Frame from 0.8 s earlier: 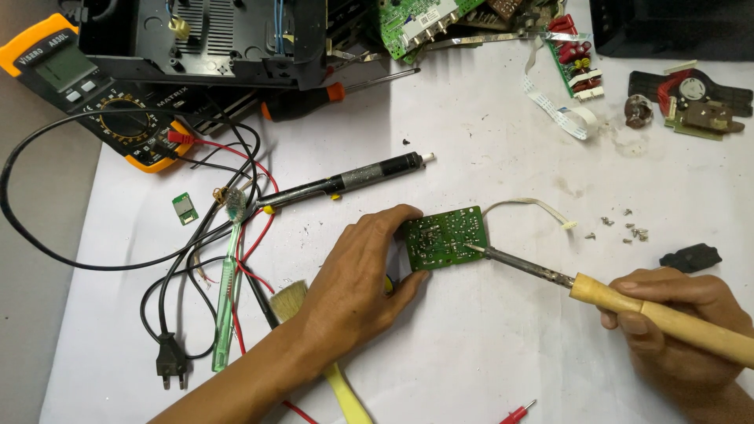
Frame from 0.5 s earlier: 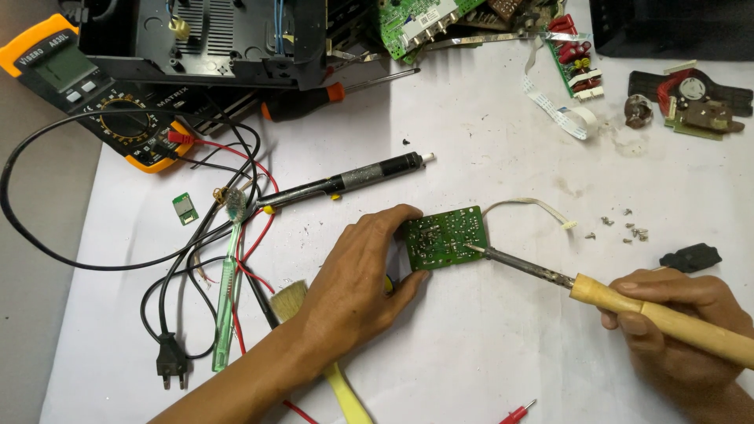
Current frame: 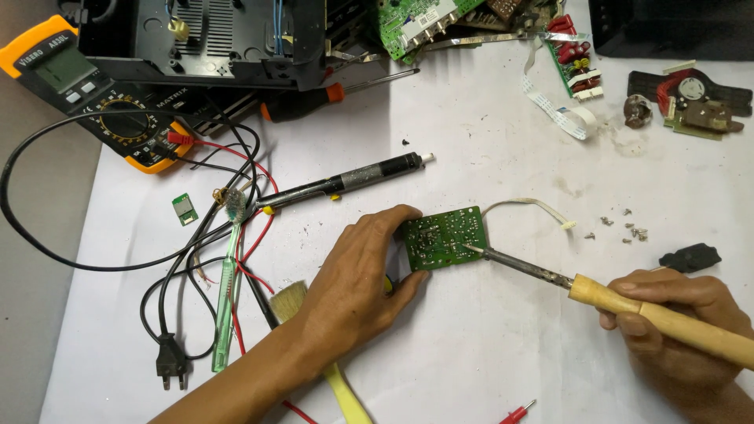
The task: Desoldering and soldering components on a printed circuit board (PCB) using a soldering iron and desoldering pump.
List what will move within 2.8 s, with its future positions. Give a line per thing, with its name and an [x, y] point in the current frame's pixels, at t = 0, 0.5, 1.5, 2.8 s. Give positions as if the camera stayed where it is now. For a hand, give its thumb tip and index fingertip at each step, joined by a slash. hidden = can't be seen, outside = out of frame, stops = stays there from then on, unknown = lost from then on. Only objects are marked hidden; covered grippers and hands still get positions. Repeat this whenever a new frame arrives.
soldering iron with wooden handle: [611, 300] [626, 295] [606, 298] [626, 294]
right hand: [626, 309]/[625, 290] [648, 303]/[650, 287] [619, 313]/[623, 289] [643, 305]/[644, 284]

